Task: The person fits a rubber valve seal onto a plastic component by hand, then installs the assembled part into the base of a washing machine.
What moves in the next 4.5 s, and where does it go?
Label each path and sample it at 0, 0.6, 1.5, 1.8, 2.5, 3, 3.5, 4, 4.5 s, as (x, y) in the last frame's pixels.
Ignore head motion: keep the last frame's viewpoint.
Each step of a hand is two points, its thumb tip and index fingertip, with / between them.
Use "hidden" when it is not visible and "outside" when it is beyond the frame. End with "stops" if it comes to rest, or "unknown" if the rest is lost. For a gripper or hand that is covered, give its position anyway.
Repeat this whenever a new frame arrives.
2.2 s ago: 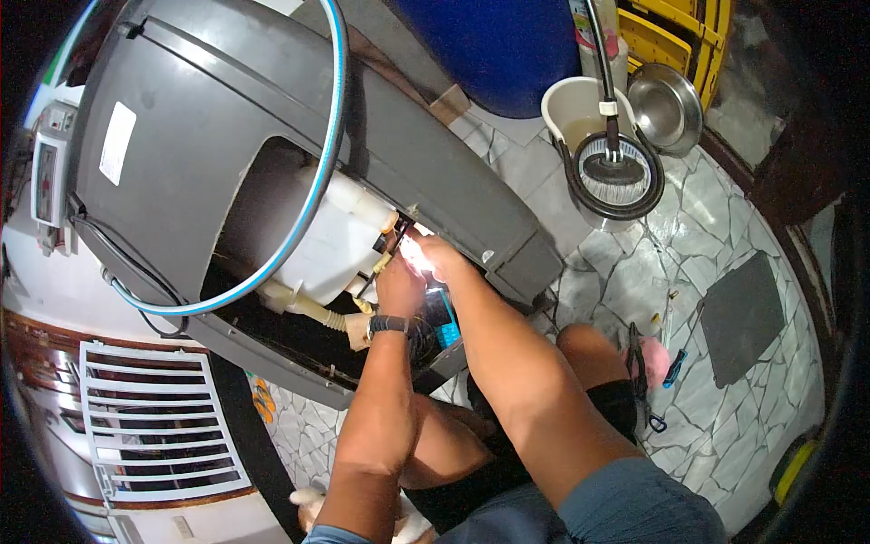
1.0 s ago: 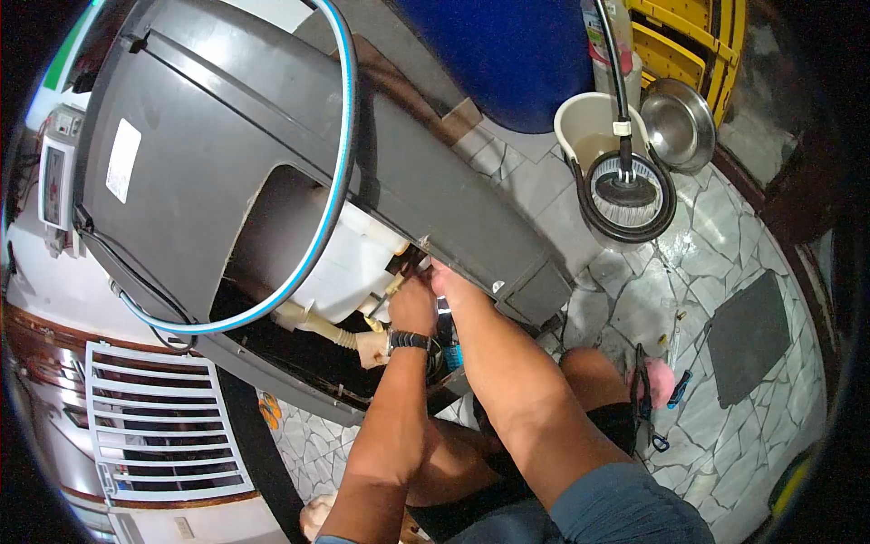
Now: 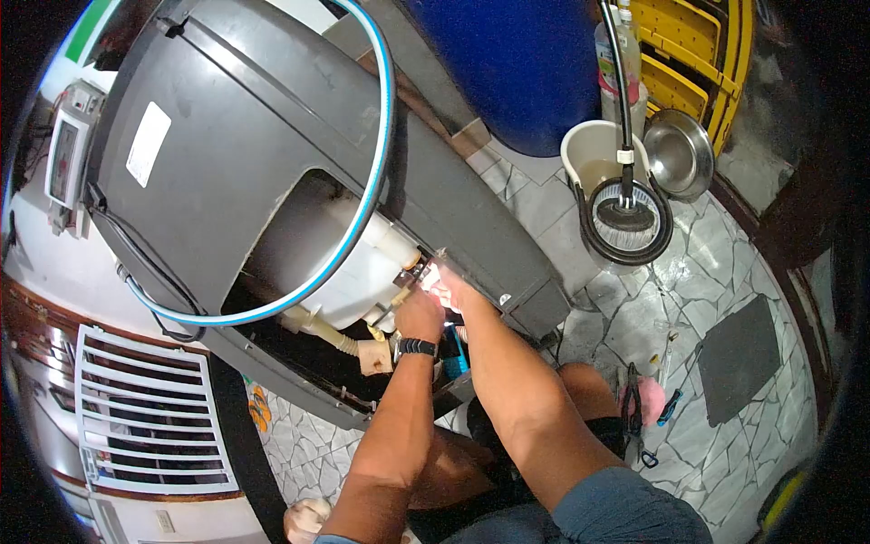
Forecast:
left hand: (435, 292)/(417, 286) (439, 288)/(429, 284) (438, 283)/(424, 281) (436, 287)/(429, 290) (438, 290)/(426, 280) (439, 288)/(436, 293) (439, 288)/(432, 286) (441, 276)/(429, 264) (441, 277)/(432, 273)
right hand: (433, 263)/(427, 275) (429, 255)/(417, 266) (442, 251)/(432, 255) (448, 242)/(438, 246) (443, 247)/(443, 251) (444, 241)/(438, 248) (450, 245)/(446, 248) stops

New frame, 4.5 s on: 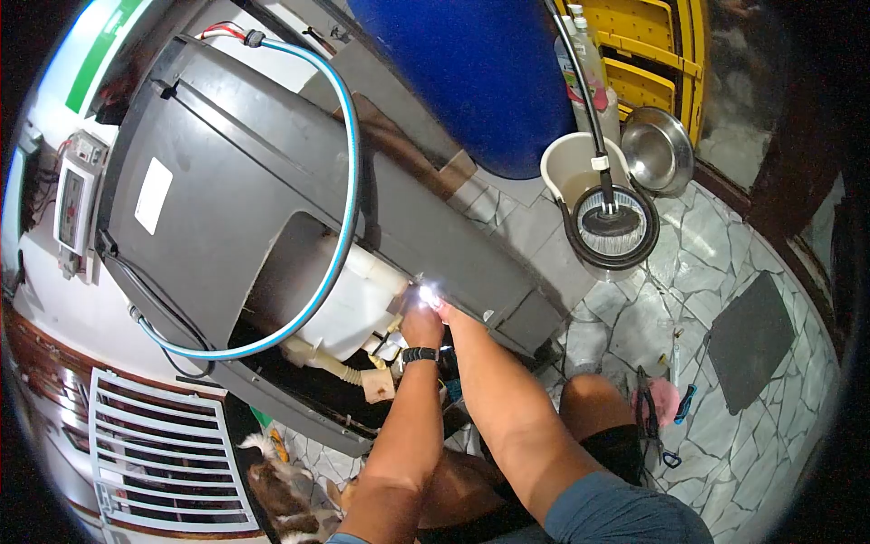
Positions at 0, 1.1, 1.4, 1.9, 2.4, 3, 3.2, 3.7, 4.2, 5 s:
white plastic valve assembly: (428, 296) (427, 299) (425, 298) (420, 315) (417, 315) (412, 328) (408, 331) (413, 333) (414, 331) (411, 317)
left hand: (432, 304)/(424, 302) (430, 302)/(425, 306) (429, 306)/(421, 303) (413, 357)/(410, 356) (401, 345)/(397, 353) (376, 353)/(361, 362) (376, 346)/(356, 355) (374, 347)/(373, 350) stops
right hand: (445, 274)/(440, 276) (439, 280)/(432, 281) (431, 278)/(424, 279) (419, 298)/(420, 297) (414, 297)/(419, 297) (396, 312)/(408, 321) (396, 314)/(409, 323) (400, 310)/(405, 315) (406, 314)/(407, 321) (402, 304)/(405, 312)

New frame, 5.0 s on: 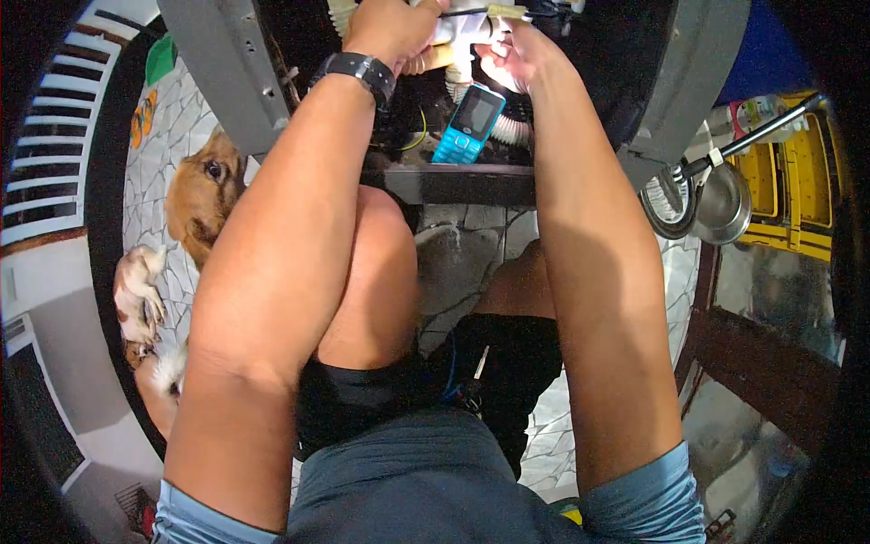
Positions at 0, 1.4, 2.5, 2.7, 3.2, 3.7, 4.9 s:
left hand: outside/(435, 8) (448, 2)/(428, 22) outside/(428, 24) (442, 3)/(422, 22) (443, 3)/(418, 16) (439, 8)/(421, 19) outside/(415, 10)
right hand: (493, 10)/(481, 20) (490, 27)/(480, 22) (482, 27)/(475, 15) (490, 24)/(479, 15) (495, 30)/(482, 30) (486, 19)/(474, 16) (493, 30)/(486, 30)

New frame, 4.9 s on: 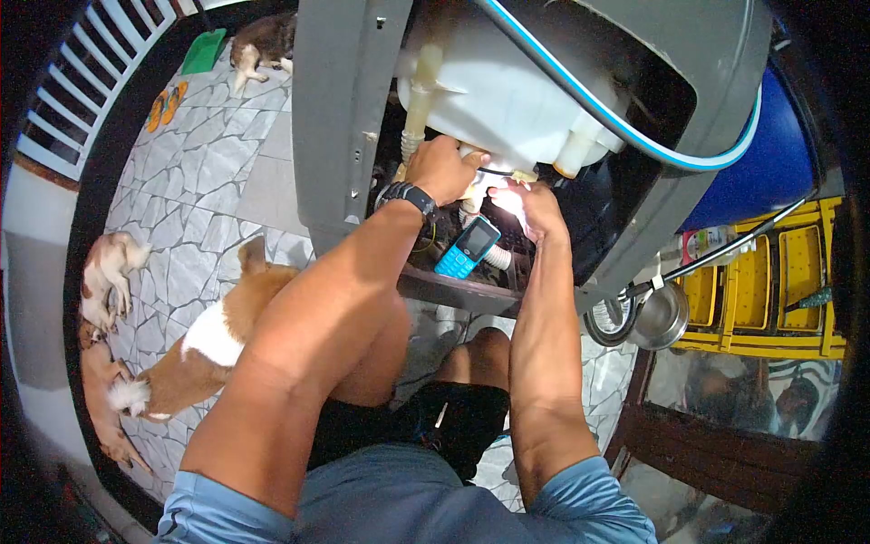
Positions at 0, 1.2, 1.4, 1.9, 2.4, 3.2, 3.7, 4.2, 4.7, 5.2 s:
left hand: (485, 158)/(463, 153) (482, 159)/(462, 155) (484, 158)/(464, 151) (483, 157)/(462, 154) (482, 155)/(466, 147) (483, 158)/(467, 149) (481, 156)/(463, 149) (477, 157)/(462, 154) (498, 162)/(479, 166) (495, 160)/(477, 167)

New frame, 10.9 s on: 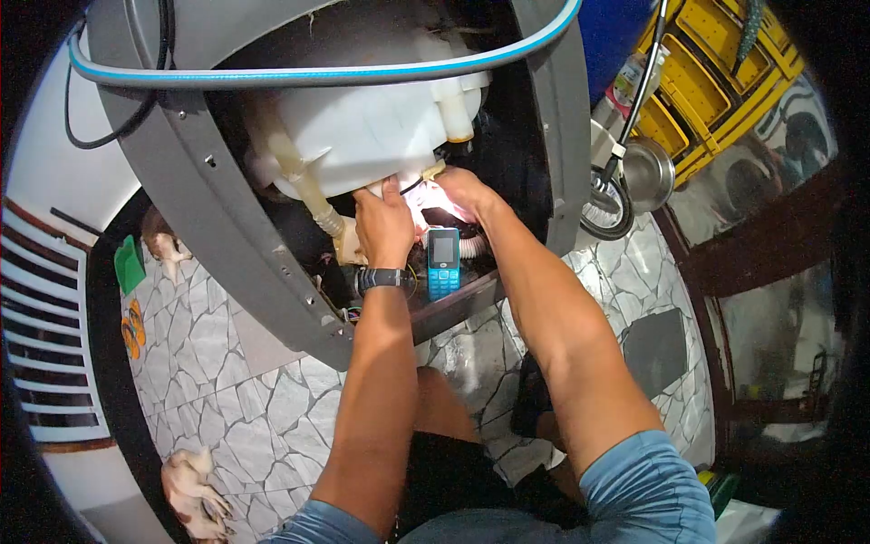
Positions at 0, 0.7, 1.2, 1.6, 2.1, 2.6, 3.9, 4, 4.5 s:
white plastic valve assembly: (428, 192) (421, 195) (420, 196) (414, 191) (407, 190) (408, 190) (405, 190) stops
right hand: (423, 172)/(412, 177) (419, 197)/(421, 187) (425, 186)/(418, 184) (416, 180)/(408, 169) stops

